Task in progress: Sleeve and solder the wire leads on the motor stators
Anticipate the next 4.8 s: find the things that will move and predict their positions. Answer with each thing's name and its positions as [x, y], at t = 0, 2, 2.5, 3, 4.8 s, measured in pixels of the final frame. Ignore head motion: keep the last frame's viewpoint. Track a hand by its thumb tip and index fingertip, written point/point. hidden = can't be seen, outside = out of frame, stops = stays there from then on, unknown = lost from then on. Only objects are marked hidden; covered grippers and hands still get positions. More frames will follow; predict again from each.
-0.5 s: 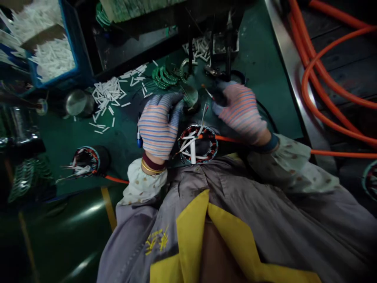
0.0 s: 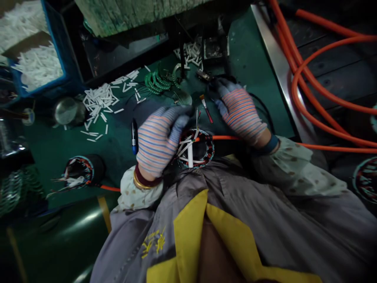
motor stator with orange cable: [196, 149] [195, 152] [194, 152] [189, 141] [187, 140]
black soldering iron: [223, 39] [256, 82] [214, 124] [215, 136] [212, 134]
blue-handled scissors: [214, 81] [214, 103] stops
left hand: [191, 113]/[191, 106] [205, 125]/[194, 130] [201, 126]/[193, 130] [194, 116]/[180, 115] [181, 114]/[174, 116]
right hand: [213, 99]/[207, 85] [221, 71]/[216, 71] [199, 131]/[191, 119] [206, 143]/[200, 140] [203, 146]/[199, 138]

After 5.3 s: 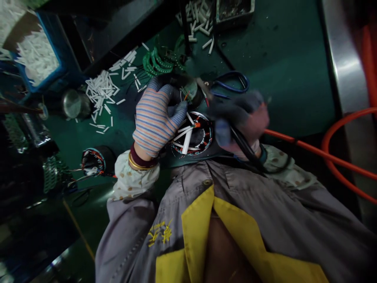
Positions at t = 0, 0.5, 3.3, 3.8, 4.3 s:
black soldering iron: [221, 128] [220, 128] [216, 120] [221, 117] [216, 118]
left hand: [182, 105]/[179, 106] [183, 100]/[178, 105] [179, 100]/[170, 100] [178, 98]/[175, 95] [181, 93]/[174, 98]

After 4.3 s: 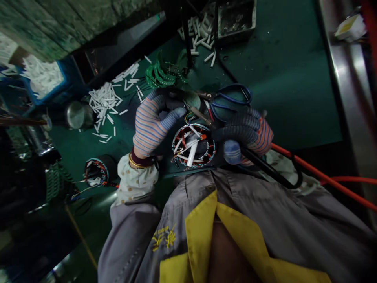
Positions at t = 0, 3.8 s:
motor stator with orange cable: [194, 145] outside
left hand: [185, 106]/[178, 110] [135, 117]/[122, 120]
right hand: [210, 142]/[202, 134] [316, 143]/[336, 133]

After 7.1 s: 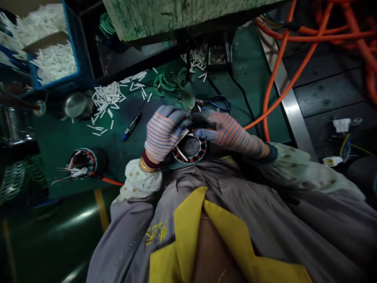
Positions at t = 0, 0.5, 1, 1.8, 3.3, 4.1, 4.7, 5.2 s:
motor stator with orange cable: [190, 145] [181, 145] [183, 145] [189, 146] [187, 148] [186, 155] [185, 152] [184, 149]
white insulating sleeve: hidden [172, 108] [178, 111] [194, 125] [194, 125] [201, 132] [193, 134] [190, 125]
left hand: [191, 123]/[190, 118] [174, 103]/[176, 103] [181, 105]/[181, 106] [187, 126]/[187, 119] [176, 127]/[177, 123] [199, 136]/[203, 128] [197, 120]/[191, 128] [191, 113]/[191, 120]
right hand: [192, 135]/[189, 129] [181, 115]/[186, 123] [182, 111]/[182, 121] [193, 104]/[199, 110] [195, 143]/[194, 130] [207, 148]/[204, 141] [195, 138]/[197, 139] [192, 140]/[195, 142]

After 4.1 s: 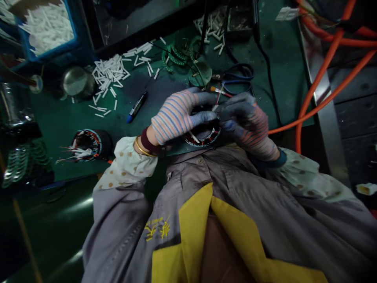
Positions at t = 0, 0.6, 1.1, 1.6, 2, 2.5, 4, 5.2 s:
motor stator with orange cable: [202, 128] [201, 127] [199, 126] [200, 126] [203, 126] [203, 128] [200, 120] [200, 119]
black soldering iron: [256, 20] [256, 20] [256, 20] [256, 20] [256, 20] [243, 99] [230, 110] hidden
white insulating sleeve: [215, 108] [205, 111] [203, 101] [203, 101] hidden hidden hidden hidden
left hand: [211, 114]/[216, 105] [214, 90]/[203, 106] [207, 82]/[202, 97] [214, 76]/[200, 99] [219, 102]/[214, 106] [214, 96]/[205, 102] [200, 87]/[196, 87] [197, 86]/[195, 85]
right hand: [224, 124]/[218, 119] [208, 114]/[209, 119] [206, 115]/[207, 122] [202, 113]/[202, 115] [242, 59]/[230, 73] [230, 93]/[223, 87] [222, 126]/[214, 116] unknown

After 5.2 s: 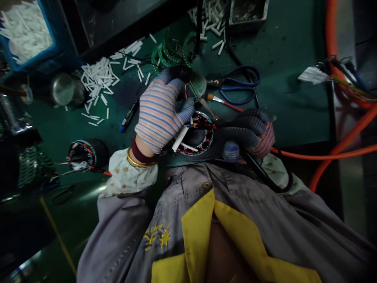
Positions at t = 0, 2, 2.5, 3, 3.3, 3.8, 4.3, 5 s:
black soldering iron: hidden [226, 123] [226, 122] [227, 121] [227, 118] [237, 112] [235, 103] [208, 81]
left hand: [191, 97]/[189, 96] [190, 95]/[187, 95] [187, 98]/[185, 97] [187, 94]/[186, 97] [188, 95]/[183, 96] [187, 95]/[181, 96] [189, 102]/[183, 99] [193, 96]/[187, 98]

